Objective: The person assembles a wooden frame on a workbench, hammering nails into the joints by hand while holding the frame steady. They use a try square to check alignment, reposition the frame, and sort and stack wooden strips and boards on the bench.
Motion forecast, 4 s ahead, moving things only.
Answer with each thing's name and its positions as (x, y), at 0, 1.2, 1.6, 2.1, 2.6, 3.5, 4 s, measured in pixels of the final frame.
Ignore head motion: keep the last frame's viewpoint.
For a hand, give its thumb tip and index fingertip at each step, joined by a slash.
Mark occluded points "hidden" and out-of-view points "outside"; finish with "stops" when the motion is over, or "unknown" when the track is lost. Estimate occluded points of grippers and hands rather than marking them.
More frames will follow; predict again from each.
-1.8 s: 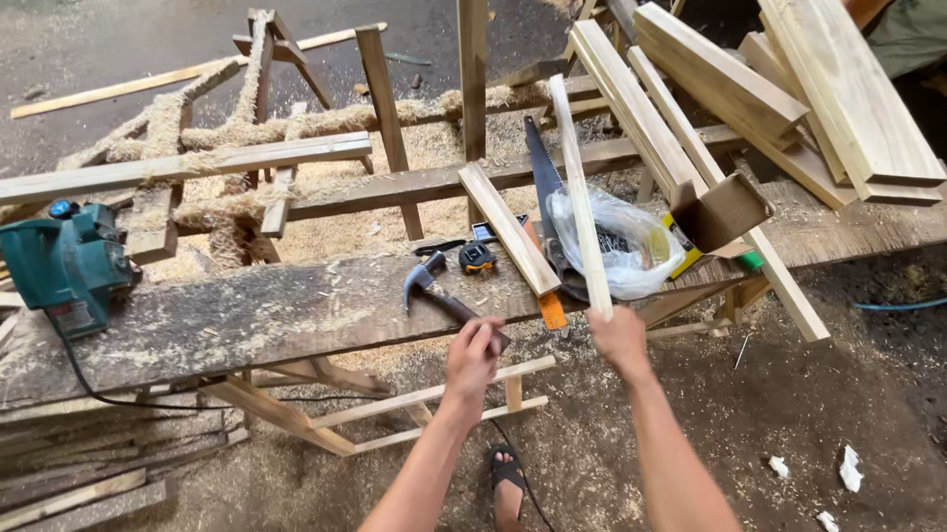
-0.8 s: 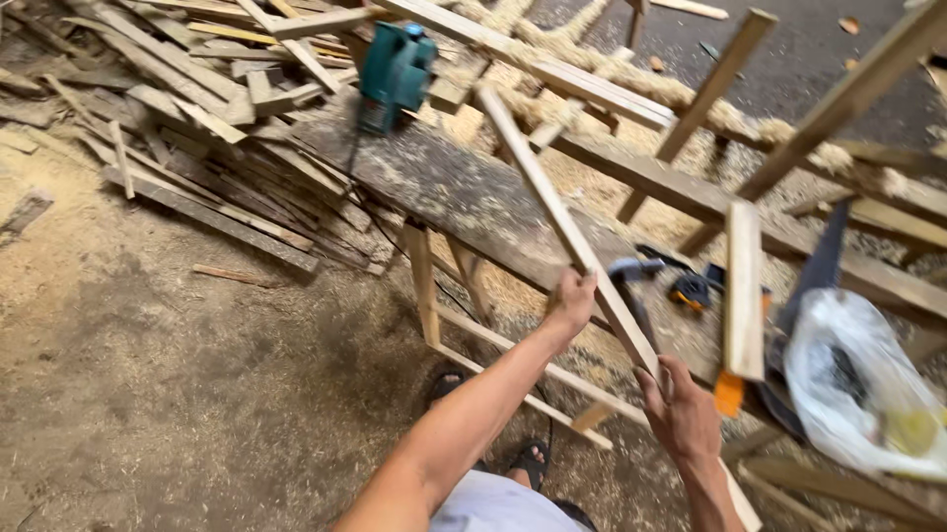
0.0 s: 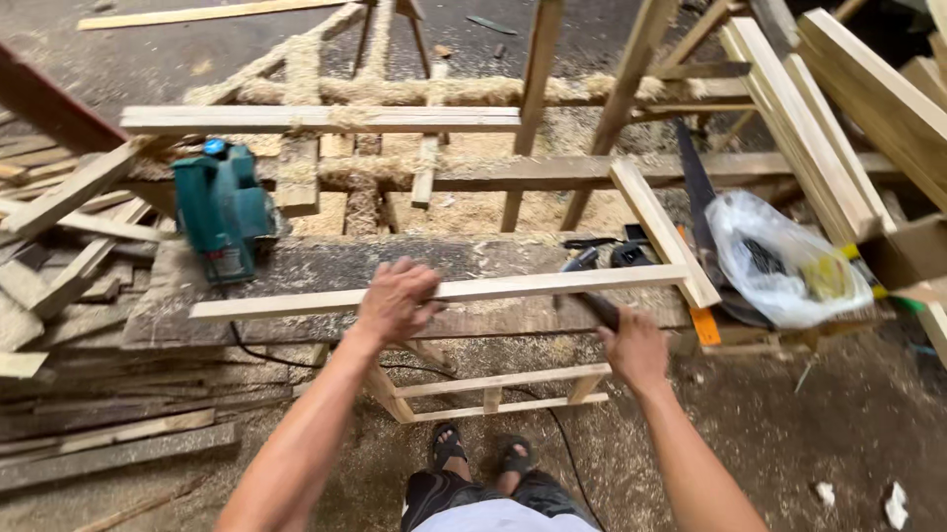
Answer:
claw hammer with dark handle: (590, 300) (514, 312) (387, 308) (339, 298) (303, 313) (290, 312) (255, 319)
long pale wooden strip: (444, 291) (482, 303) (482, 303) (476, 301) (482, 303) (479, 303) (470, 305)
left hand: (445, 301)/(425, 296) (479, 328)/(493, 309) (353, 346)/(377, 308) (290, 297)/(297, 296) (299, 303)/(306, 300) (303, 304)/(312, 303) (307, 316)/(288, 271)
right hand: (600, 325)/(624, 309) (482, 357)/(495, 345) (368, 363)/(377, 351) (322, 347)/(340, 348) (295, 361)/(315, 359) (294, 339)/(304, 333) (258, 350)/(270, 335)

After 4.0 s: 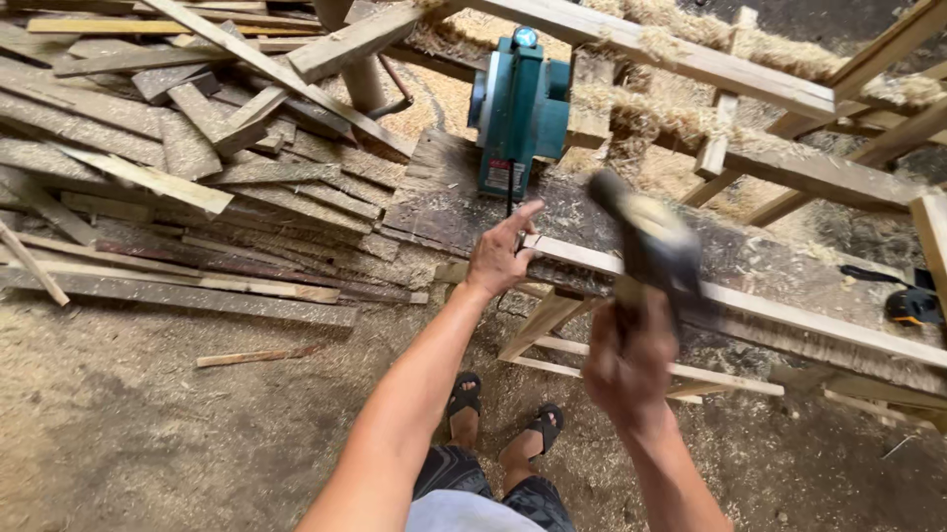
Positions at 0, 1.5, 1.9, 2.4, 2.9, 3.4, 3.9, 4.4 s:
claw hammer with dark handle: (639, 273) (651, 239) stops
long pale wooden strip: (740, 303) (740, 303) (720, 297) stops
short wooden board: (934, 251) (934, 251) (934, 251) (934, 251) (925, 269) (805, 215) (837, 224) (837, 224)
orange and black try square: outside outside outside outside outside outside (936, 296) outside
partly built wooden frame: (636, 366) (636, 366) (605, 357) (641, 366) stops
left hand: (530, 250)/(539, 200) (523, 265)/(525, 228) (548, 319)/(521, 293) (675, 354)/(673, 346) (842, 347)/(834, 333) (793, 270)/(762, 250) (807, 308)/(802, 277) (672, 335)/(665, 328)
right hand: (613, 302)/(618, 288) (623, 304)/(640, 278) (670, 338)/(671, 341) (925, 390)/(919, 394) (890, 322)/(924, 323) (891, 294)/(905, 285) (891, 312)/(908, 310) (941, 303)/(938, 305)

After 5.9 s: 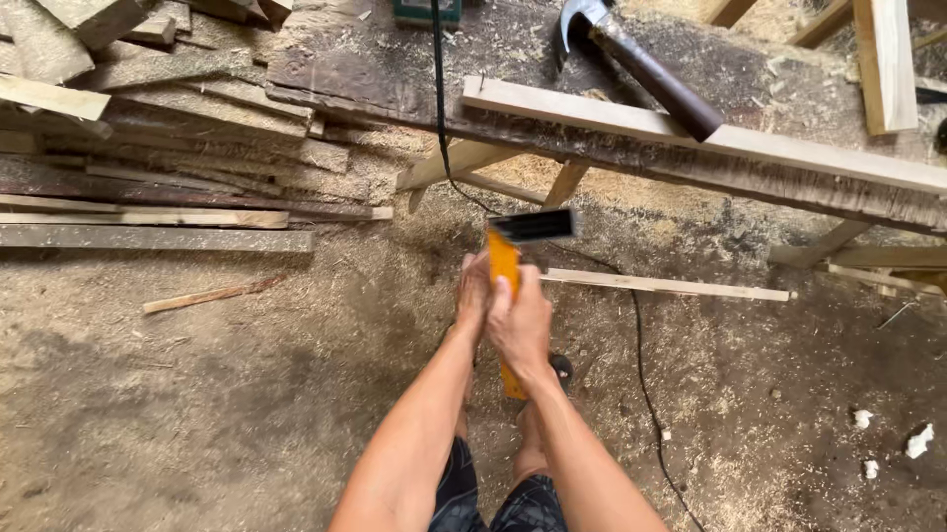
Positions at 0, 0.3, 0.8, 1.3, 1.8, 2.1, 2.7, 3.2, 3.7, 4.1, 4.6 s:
claw hammer with dark handle: (639, 66) (639, 66) (639, 66) (639, 66) (639, 66) (655, 43) (651, 57) stops
long pale wooden strip: (725, 139) (725, 139) (725, 139) (725, 139) (725, 139) (725, 139) (720, 158) (718, 244) (740, 281) (740, 270) (739, 264)
orange and black try square: (505, 269) (579, 277) (504, 269) (754, 99) (745, 86) stops
partly built wooden frame: (636, 282) (642, 285) (642, 285) (631, 282) (630, 281) (628, 281) (632, 281) (624, 280) (600, 279) (608, 280) (612, 281)
left hand: (516, 266)/(512, 251) (521, 278)/(521, 253) (522, 283)/(516, 261) (513, 284)/(511, 257) (516, 281)/(512, 256) (511, 280)/(507, 253) (512, 275)/(505, 249) (521, 270)/(506, 247) (533, 253)/(516, 219) (519, 246)/(522, 222) (512, 240)/(524, 216)
right hand: (508, 276)/(512, 272) (572, 283)/(575, 281) (516, 276)/(515, 275) (747, 134)/(762, 125) (716, 85)/(718, 74) (680, 107)/(692, 89) (678, 160)/(680, 144) (657, 245)/(663, 216) (695, 285)/(701, 267) (692, 270)/(694, 253) (700, 264)/(699, 248)

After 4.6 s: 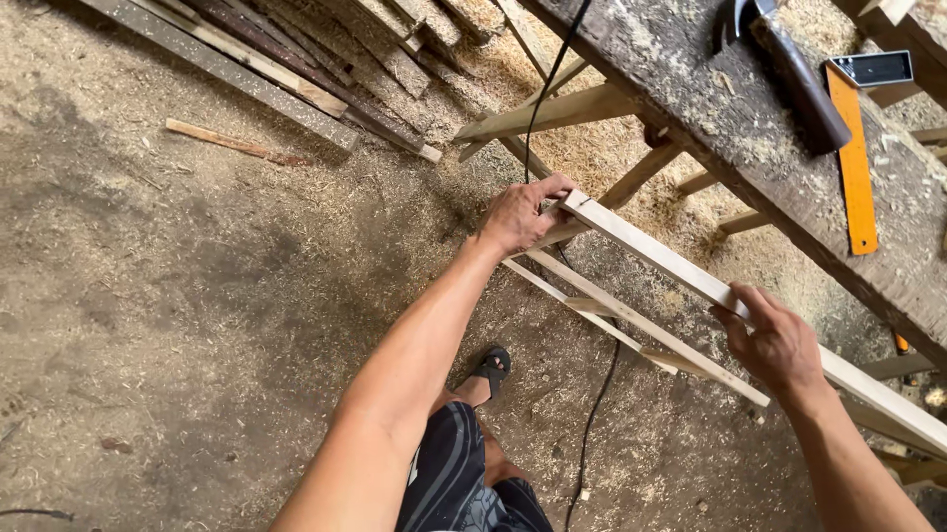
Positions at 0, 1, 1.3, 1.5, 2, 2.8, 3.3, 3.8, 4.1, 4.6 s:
long pale wooden strip: (762, 321) (765, 325) (765, 330) (763, 339) (760, 335) (767, 334) (774, 347) (767, 343) stops
left hand: (556, 208)/(580, 188) (568, 202)/(587, 195) (571, 206)/(586, 202) (574, 211)/(584, 201) (567, 215)/(587, 204) (571, 219)/(587, 209) (572, 218)/(589, 205) (562, 217)/(583, 207) (556, 216)/(583, 205) (572, 219)/(585, 204)
right hand: (722, 309)/(726, 296) (720, 316)/(723, 305) (706, 315)/(718, 296) (635, 271)/(642, 242) (611, 234)/(606, 253) (611, 237)/(603, 241) (609, 238)/(603, 246) (610, 238)/(603, 242) stops

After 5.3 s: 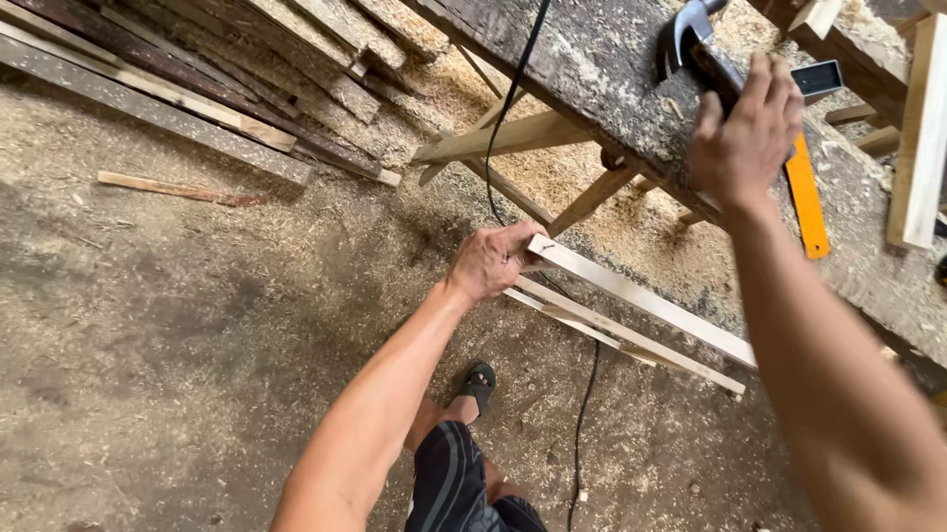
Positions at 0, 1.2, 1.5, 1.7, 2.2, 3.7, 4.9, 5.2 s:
claw hammer with dark handle: (713, 68) (616, 286) (639, 272) (627, 256) (633, 259) (626, 241) (630, 250) (786, 301)
long pale wooden strip: (725, 343) (737, 342) (754, 344) (749, 345) (738, 341) (739, 334) (747, 337) (742, 328)
partly built wooden frame: (607, 328) (594, 317) (602, 329) (592, 332) (572, 327) (558, 331) (584, 311) (586, 301)
left hand: (520, 246)/(547, 237) (533, 237)/(548, 224) (540, 236)/(548, 228) (542, 234)/(551, 226) (553, 241)/(554, 228) (533, 235)/(554, 223) (549, 245)/(548, 229) (540, 236)/(545, 232)
right hand: (709, 101)/(733, 84) (601, 305)/(605, 299) (616, 291)/(629, 292) (607, 264)/(627, 270) (617, 262)/(627, 264) (611, 248)/(632, 246) (613, 257)/(628, 262) (673, 317)/(679, 299)

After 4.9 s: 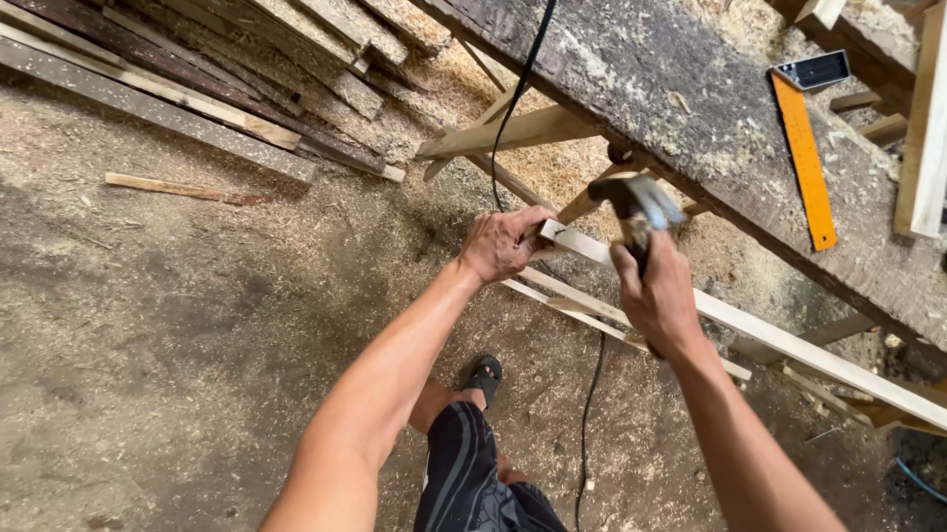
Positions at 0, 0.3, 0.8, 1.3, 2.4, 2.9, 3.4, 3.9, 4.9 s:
claw hammer with dark handle: (638, 244) (795, 296) (800, 363) (624, 288) (614, 277) (629, 230) (627, 238) (629, 241) (655, 276)
long pale wooden strip: (755, 328) (749, 320) (738, 319) (760, 328) (765, 332) (791, 334) stops
partly built wooden frame: (599, 309) (601, 299) (608, 294) (601, 287) (588, 302) (723, 340) stops
left hand: (556, 240)/(555, 224) (547, 230)/(552, 226) (539, 233)/(551, 229) (551, 237)/(553, 228) (550, 240)/(553, 227) (554, 143)/(584, 131) (568, 189)/(587, 170) (585, 218)/(584, 205) (562, 221)/(579, 225)
right hand: (620, 251)/(635, 256) (682, 310)/(689, 293) (680, 294)/(658, 313) (610, 287)/(614, 275) (598, 284)/(597, 289) (596, 227)/(605, 228) (586, 236)/(596, 244) (591, 228)/(600, 240) (647, 281)/(638, 283)

